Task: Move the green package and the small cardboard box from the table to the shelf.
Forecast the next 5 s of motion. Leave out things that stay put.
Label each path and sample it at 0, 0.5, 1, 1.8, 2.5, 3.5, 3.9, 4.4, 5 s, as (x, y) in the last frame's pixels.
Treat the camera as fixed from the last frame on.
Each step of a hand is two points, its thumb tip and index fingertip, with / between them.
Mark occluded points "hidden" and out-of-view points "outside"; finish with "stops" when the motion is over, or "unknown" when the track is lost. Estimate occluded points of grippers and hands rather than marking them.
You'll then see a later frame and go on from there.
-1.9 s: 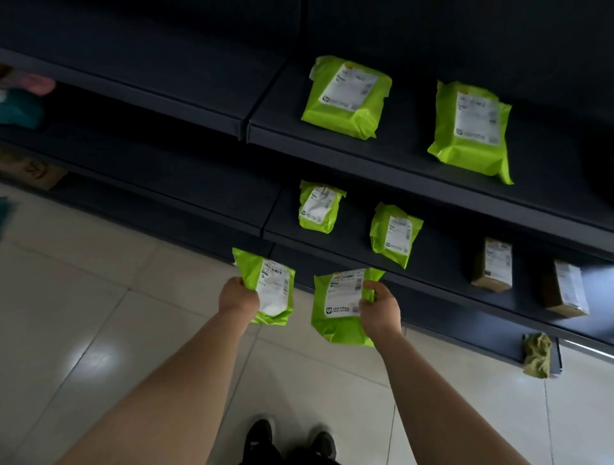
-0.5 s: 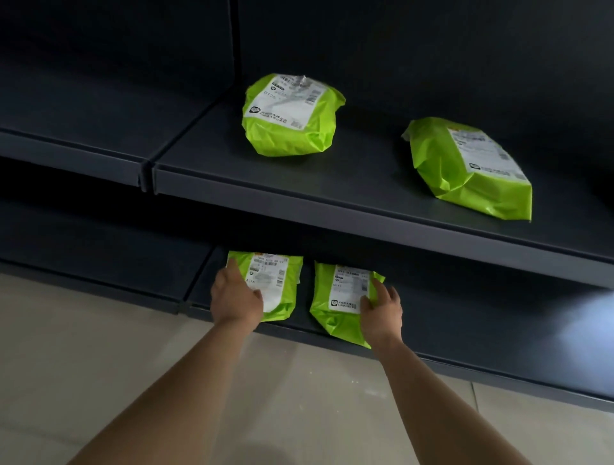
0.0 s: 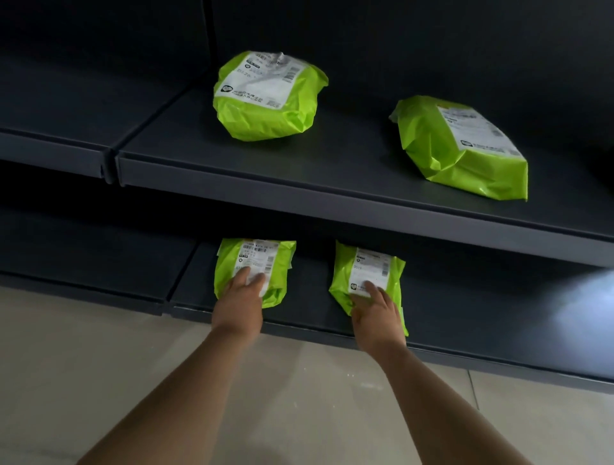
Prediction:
small green mailer package: (254, 271) (265, 259) (265, 261) (245, 260) stops
green mailer package: (367, 284) (378, 278) (378, 275) (388, 284) stops
left hand: (251, 298)/(263, 269) (266, 282)/(275, 259) (277, 287)/(279, 274) unknown
right hand: (358, 305)/(349, 293) (373, 305)/(360, 295) (380, 307)/(376, 288) unknown

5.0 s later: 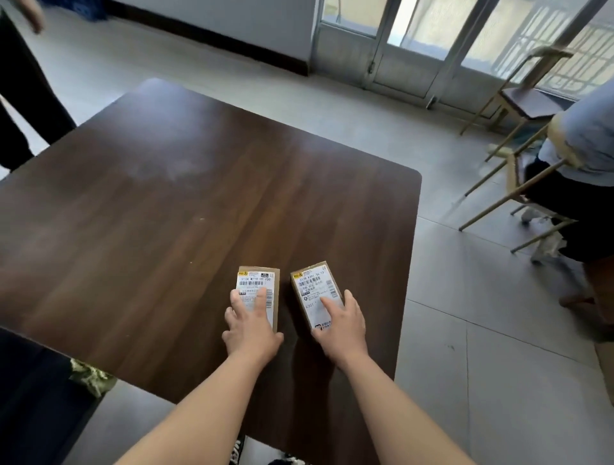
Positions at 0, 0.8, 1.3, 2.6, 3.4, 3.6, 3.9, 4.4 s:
small cardboard box: (257, 297) (203, 321) outside outside outside outside outside outside
small cardboard box: (318, 296) (281, 287) (129, 358) outside outside outside outside outside
left hand: (282, 329)/(259, 286) (239, 343)/(196, 306) outside outside outside outside outside outside
right hand: (313, 323)/(323, 292) (279, 331)/(281, 278) (151, 412)/(121, 347) outside outside outside outside outside

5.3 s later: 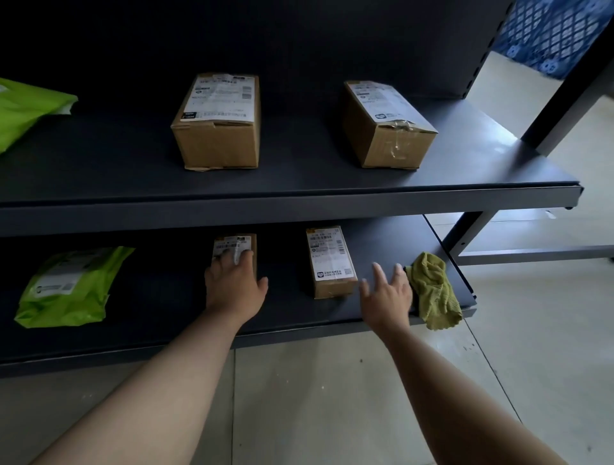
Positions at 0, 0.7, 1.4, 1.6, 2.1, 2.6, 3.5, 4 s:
small cardboard box: (234, 261) (240, 272) (240, 272) (240, 272) hidden hidden hidden hidden
olive green cloth: (435, 290) (433, 287) (499, 319) outside hidden hidden hidden hidden
left hand: (265, 273)/(248, 249) (333, 285)/(329, 267) (490, 289)/(463, 248) outside unknown
right hand: (363, 277)/(377, 259) (424, 320)/(424, 309) (582, 292)/(577, 256) outside unknown

